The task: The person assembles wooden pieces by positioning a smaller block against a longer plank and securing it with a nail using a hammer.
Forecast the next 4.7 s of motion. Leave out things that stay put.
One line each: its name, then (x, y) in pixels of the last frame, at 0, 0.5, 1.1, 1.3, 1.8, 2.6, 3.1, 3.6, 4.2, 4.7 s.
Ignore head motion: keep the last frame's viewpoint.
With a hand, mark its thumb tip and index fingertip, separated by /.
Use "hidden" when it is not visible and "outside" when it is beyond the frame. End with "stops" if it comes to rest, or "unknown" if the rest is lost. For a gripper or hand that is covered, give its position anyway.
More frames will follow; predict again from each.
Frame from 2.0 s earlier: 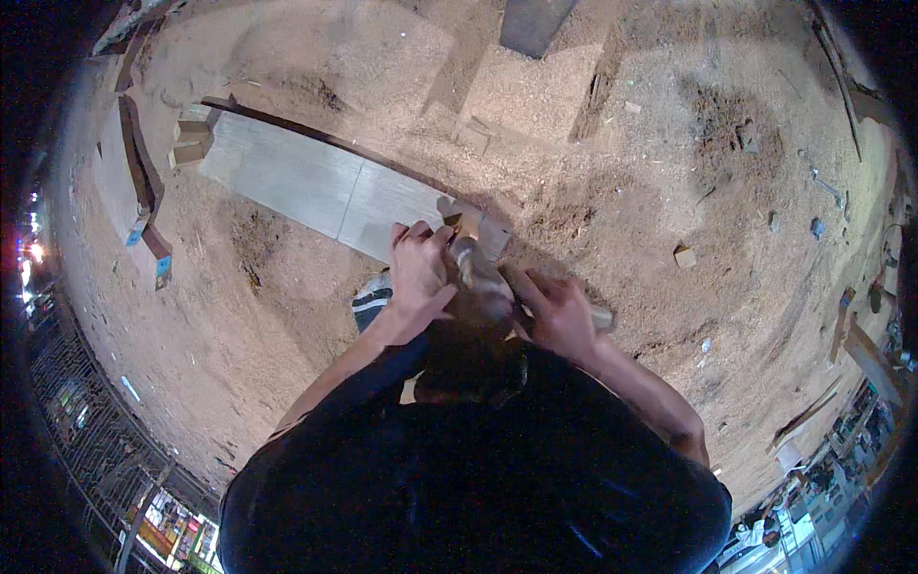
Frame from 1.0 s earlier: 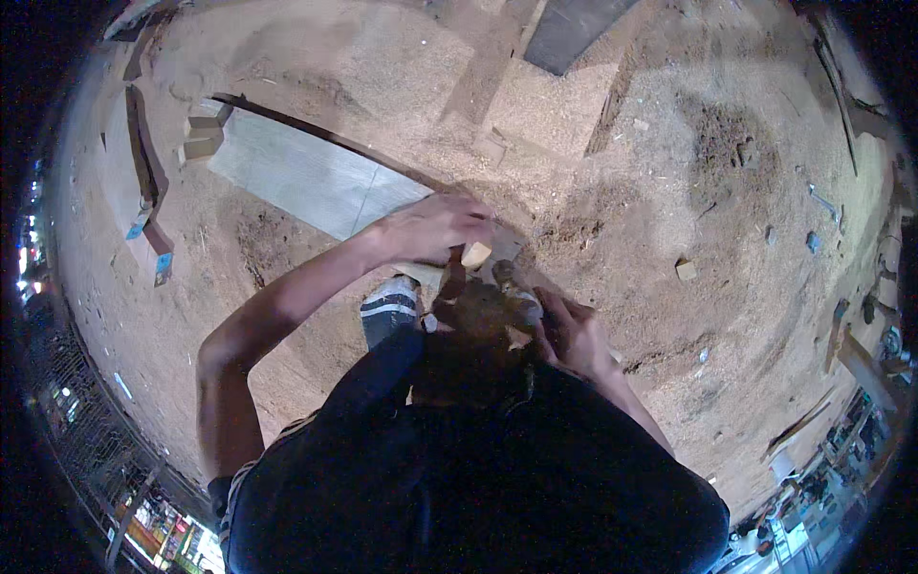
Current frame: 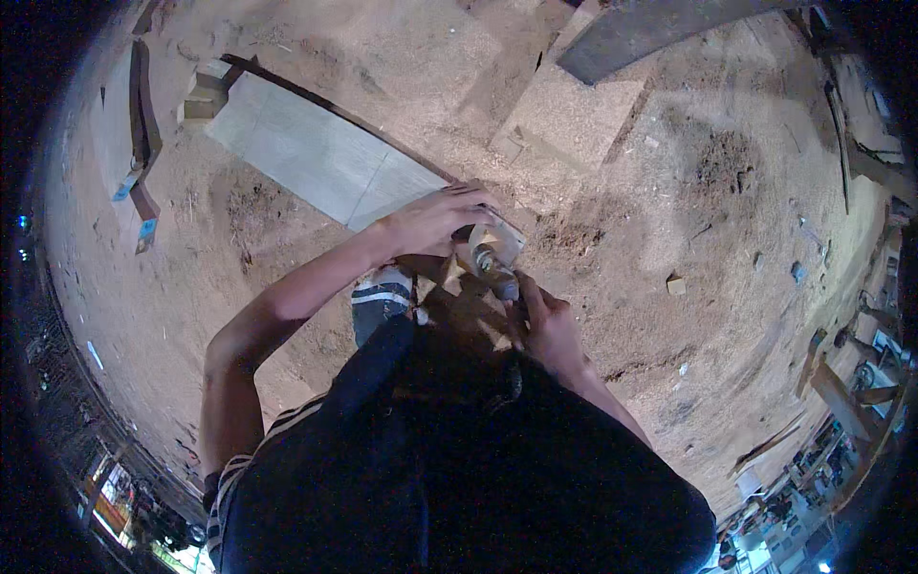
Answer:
ball-peen hammer with wooden handle: (505, 284) (513, 276) (507, 287) (527, 316) (514, 269) (464, 335) (445, 347) (448, 300) (492, 341) (543, 316)
left hand: (466, 247)/(495, 224) (465, 249)/(498, 221) (464, 251)/(491, 224) (470, 248)/(498, 222) (462, 246)/(497, 220) (422, 277)/(443, 256) (415, 261)/(432, 254) (419, 263)/(433, 250) (412, 284)/(432, 250) (402, 284)/(428, 258)
right hand: (511, 310)/(514, 273) (519, 306)/(526, 270) (517, 315)/(522, 280) (525, 319)/(528, 289) (521, 300)/(531, 267) (488, 344)/(480, 313) (472, 352)/(467, 322) (475, 330)/(467, 294) (506, 358)/(504, 321) (539, 329)/(546, 319)

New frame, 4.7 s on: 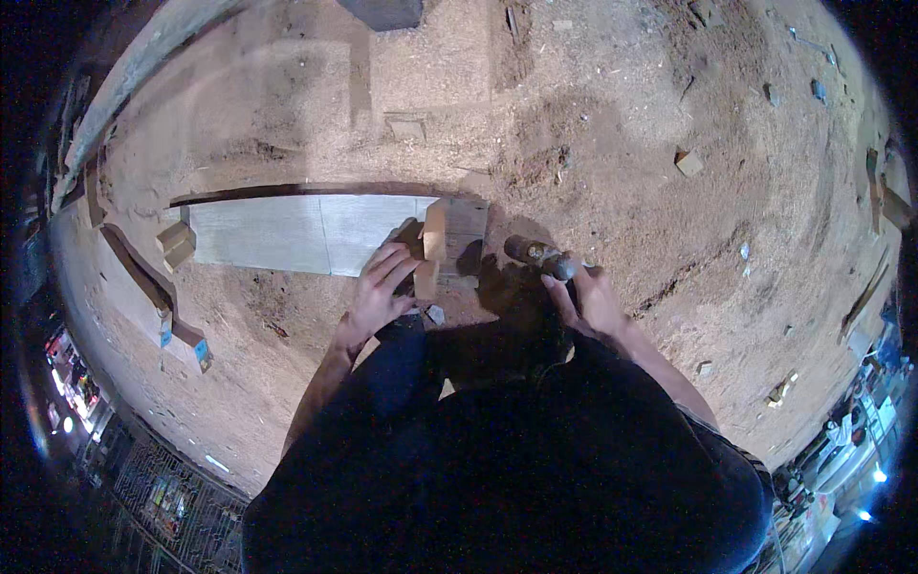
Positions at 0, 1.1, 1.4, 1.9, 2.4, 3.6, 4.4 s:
ball-peen hammer with wooden handle: (549, 265) (561, 228) (591, 220) (583, 232) (593, 214) (595, 221) (580, 236)
left hand: (407, 294)/(414, 261) (364, 324)/(342, 302) (422, 303)/(394, 269) (449, 288)/(421, 263) (434, 286)/(419, 273) (390, 252)/(385, 238) (397, 239)/(404, 233)
right hand: (550, 281)/(556, 266) (557, 244)/(554, 217) (589, 238)/(592, 226) (579, 247)/(586, 242) (588, 232)/(589, 233) (587, 238)/(594, 247) (569, 250)/(569, 258)

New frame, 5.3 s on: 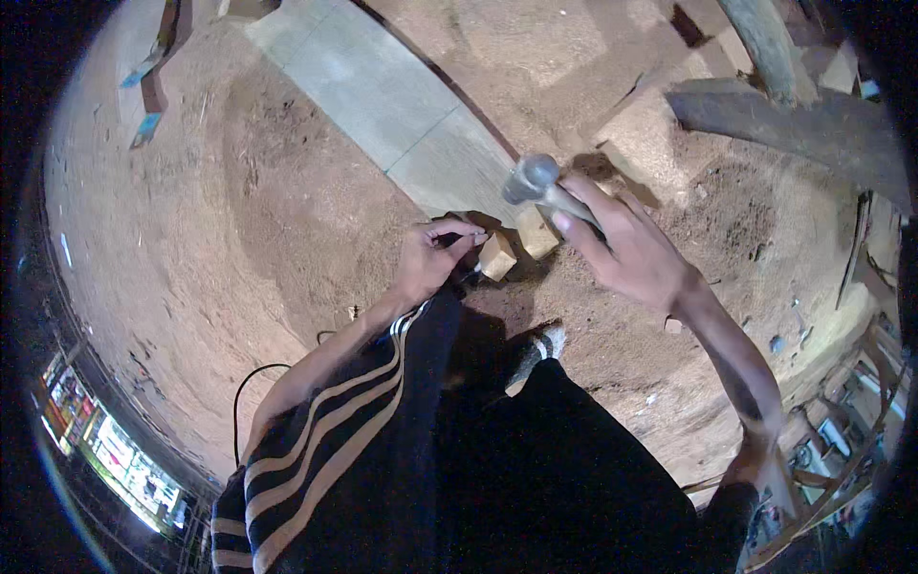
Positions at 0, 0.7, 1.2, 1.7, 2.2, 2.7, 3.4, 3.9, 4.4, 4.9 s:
ball-peen hammer with wooden handle: (552, 192) (481, 195) (479, 188) (486, 190) (480, 200) (479, 203) (514, 201) (492, 216) (481, 206) (481, 210)
left hand: (472, 238)/(478, 231) (481, 238)/(458, 231) (483, 233)/(480, 224) (482, 238)/(484, 233) (486, 236)/(484, 237) (485, 238)/(484, 239) (485, 248)/(482, 245) (485, 245)/(486, 236) stops
right hand: (559, 221)/(555, 184) (506, 204)/(492, 184) (509, 197)/(492, 182) (510, 198)/(496, 180) (506, 207)/(494, 192) (512, 210)/(494, 197) (538, 231)/(525, 184) (525, 239)/(502, 217) (514, 223)/(490, 201) (524, 227)/(493, 205)

